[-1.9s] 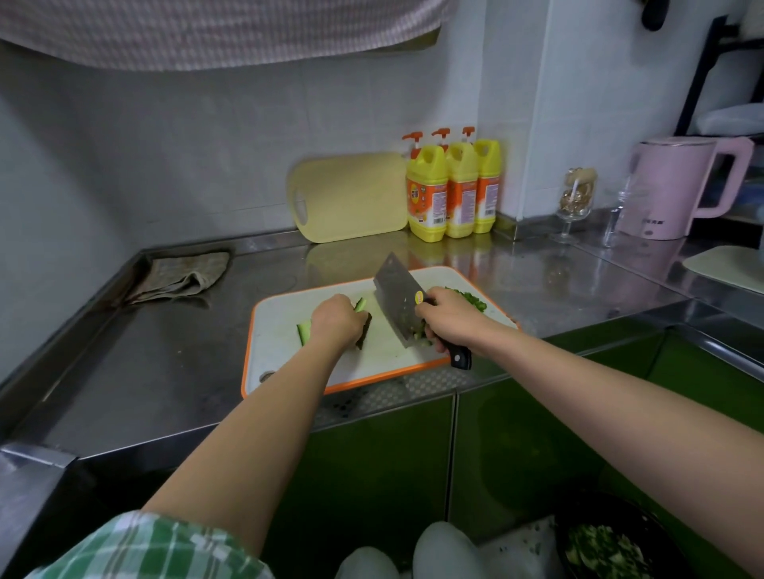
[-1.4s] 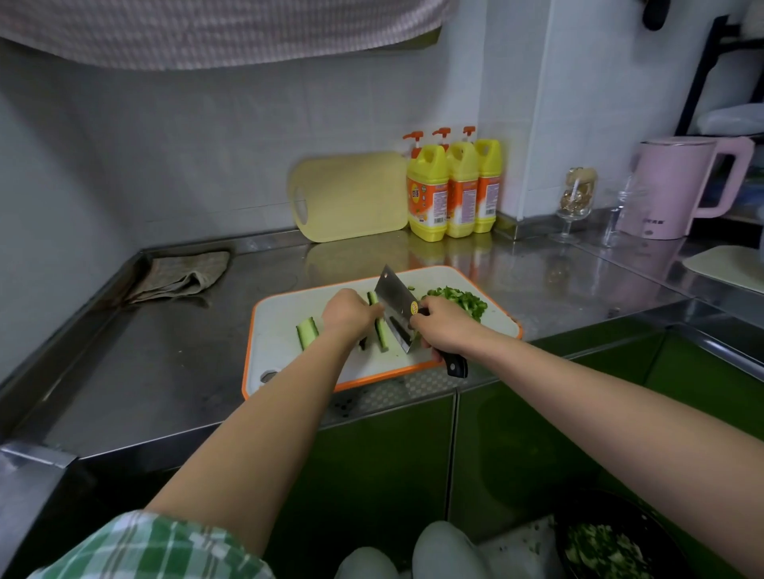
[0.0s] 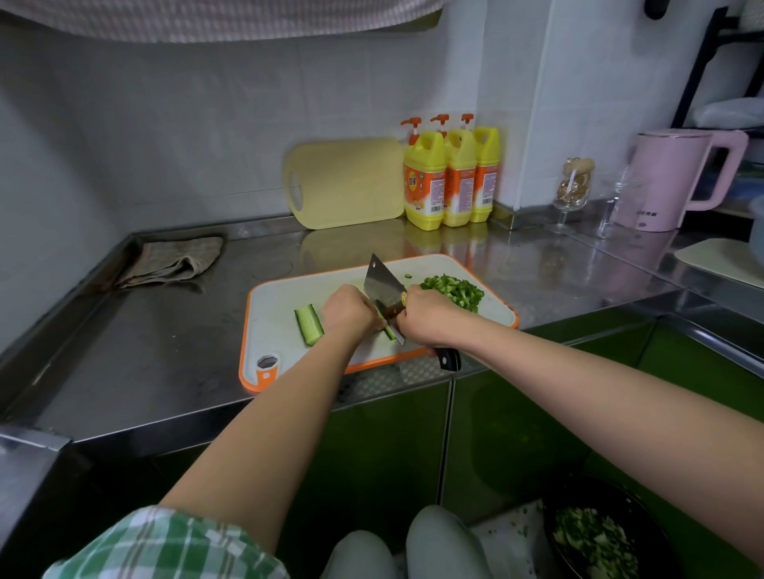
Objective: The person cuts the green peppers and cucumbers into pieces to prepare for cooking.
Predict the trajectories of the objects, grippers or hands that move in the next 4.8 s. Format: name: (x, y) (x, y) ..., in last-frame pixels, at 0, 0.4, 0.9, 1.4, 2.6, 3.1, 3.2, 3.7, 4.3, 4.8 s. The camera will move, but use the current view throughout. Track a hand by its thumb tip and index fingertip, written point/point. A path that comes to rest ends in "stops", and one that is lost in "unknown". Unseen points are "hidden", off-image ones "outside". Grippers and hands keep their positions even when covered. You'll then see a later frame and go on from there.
cleaver with black handle: (394, 301) (387, 298) (390, 288) (412, 283) (398, 291) (439, 268) (434, 268) (422, 274) (402, 278) (400, 286)
left hand: (387, 321)/(375, 318) (383, 324)/(377, 318) (385, 323)/(378, 319) (367, 303)/(363, 291) (344, 320)/(339, 316) (396, 293)/(389, 279) (391, 295)/(361, 282) (381, 313)/(375, 303) (370, 312)/(366, 306) (375, 324)/(367, 310)
right hand: (407, 314)/(412, 308) (406, 319)/(409, 306) (402, 297)/(405, 302) (426, 289)/(429, 296) (412, 297)/(417, 308) (448, 273)/(449, 287) (444, 275)/(444, 289) (431, 280)/(435, 289) (412, 283)/(417, 293) (410, 286)/(417, 297)

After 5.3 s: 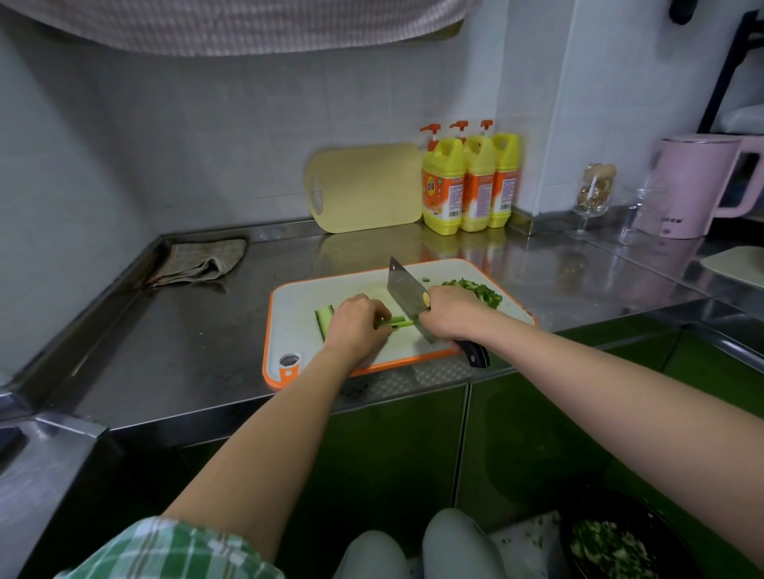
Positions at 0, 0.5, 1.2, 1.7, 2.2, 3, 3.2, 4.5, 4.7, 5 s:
cleaver with black handle: (414, 301) (415, 303) (411, 299) (406, 299) (409, 291) (401, 300) (398, 297) (397, 301) (398, 292) (397, 303)
right hand: (431, 313)/(434, 319) (437, 313)/(435, 327) (434, 311)/(431, 325) (429, 309)/(430, 325) (431, 300)/(428, 312) (425, 311)/(425, 328) (419, 314)/(416, 319) (421, 314)/(419, 329) (419, 304)/(413, 310) (419, 311)/(419, 327)

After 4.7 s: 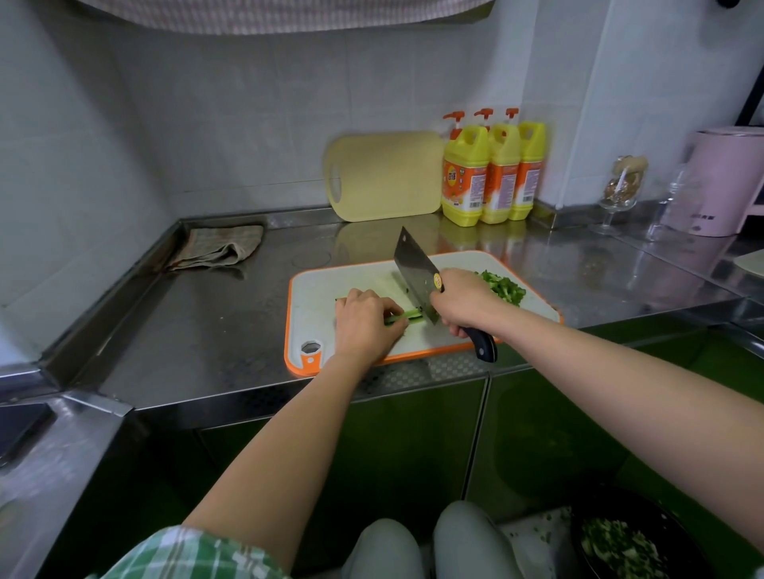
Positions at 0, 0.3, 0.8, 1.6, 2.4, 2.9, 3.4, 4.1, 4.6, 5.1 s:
cleaver with black handle: (423, 282) (422, 293) (421, 284) (416, 293) (409, 295) (409, 294) (410, 283) (423, 289) (427, 288) (416, 289)
right hand: (444, 295)/(437, 300) (445, 302)/(444, 318) (446, 296)/(440, 307) (438, 303)/(438, 320) (431, 312)/(433, 327) (433, 306)/(433, 324) (431, 295)/(425, 304) (444, 307)/(438, 308) (448, 300)/(441, 306) (436, 306)/(434, 311)

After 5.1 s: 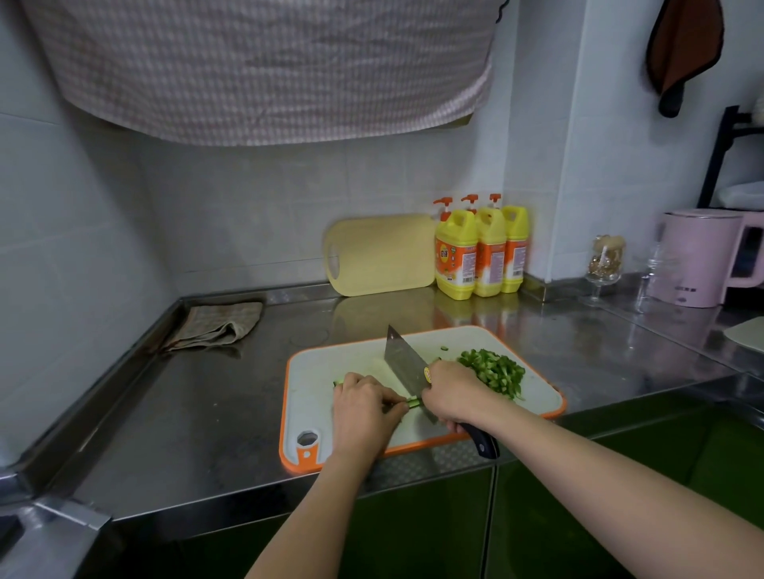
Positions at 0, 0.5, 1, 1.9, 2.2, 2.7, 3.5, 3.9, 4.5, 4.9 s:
cleaver with black handle: (414, 372) (413, 375) (411, 367) (405, 377) (403, 366) (411, 370) (402, 374) (399, 380) (405, 385) (430, 368)
bunch of thin cucumber strips: (406, 404) (403, 403) (401, 405) (394, 406) (389, 402) (396, 405) (387, 408) (386, 407) hidden hidden
thick cucumber piece: (335, 387) (335, 387) (335, 387) (335, 387) hidden hidden hidden hidden (353, 394) (372, 394)
left hand: (406, 393)/(402, 388) (405, 392)/(401, 389) (398, 394)/(400, 388) (397, 395)/(397, 395) (397, 393)/(396, 393) (387, 400)/(387, 399) (385, 398)/(386, 409) (386, 397)/(386, 406) (360, 388)/(341, 378) (381, 400)/(364, 374)
right hand: (435, 390)/(434, 395) (436, 393)/(437, 410) (431, 377)/(425, 383) (426, 395)/(423, 403) (422, 379)/(419, 385) (433, 384)/(426, 389) (426, 387)/(424, 402) (423, 395)/(426, 416) (428, 401)/(424, 413) (452, 386)/(445, 397)

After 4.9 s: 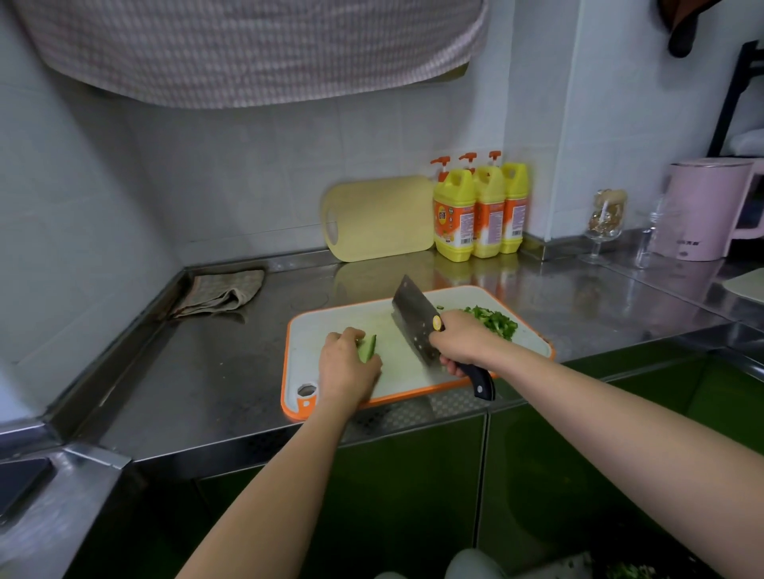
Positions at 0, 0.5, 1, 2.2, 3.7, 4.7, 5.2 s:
cleaver with black handle: (423, 324) (414, 334) (409, 338) (408, 333) (396, 330) (393, 343) (397, 330)
thick cucumber piece: (366, 349) (359, 345) (386, 363) stops
left hand: (376, 355)/(360, 332) (367, 353)/(354, 363) (388, 351)/(372, 349) (393, 372)/(371, 346) (388, 374)/(373, 351) (390, 377)/(376, 358) (387, 376)/(372, 354)
right hand: (443, 340)/(438, 350) (436, 349)/(432, 361) (430, 350)/(429, 365) (428, 330)/(432, 338) (417, 343)/(414, 357) (412, 360)/(416, 377) (418, 342)/(415, 356)

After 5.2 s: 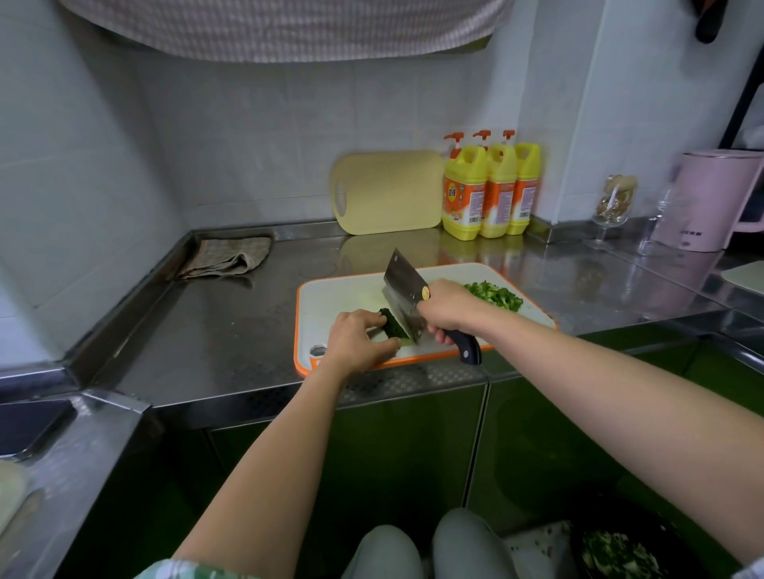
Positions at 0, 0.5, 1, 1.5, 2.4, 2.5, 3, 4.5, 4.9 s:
right hand: (429, 310)/(426, 323) (438, 308)/(434, 316) (432, 308)/(432, 319) (419, 326)/(419, 339) (430, 306)/(431, 316) (430, 304)/(433, 317) (415, 326)/(417, 329) (426, 305)/(424, 310) (421, 316)/(425, 324)

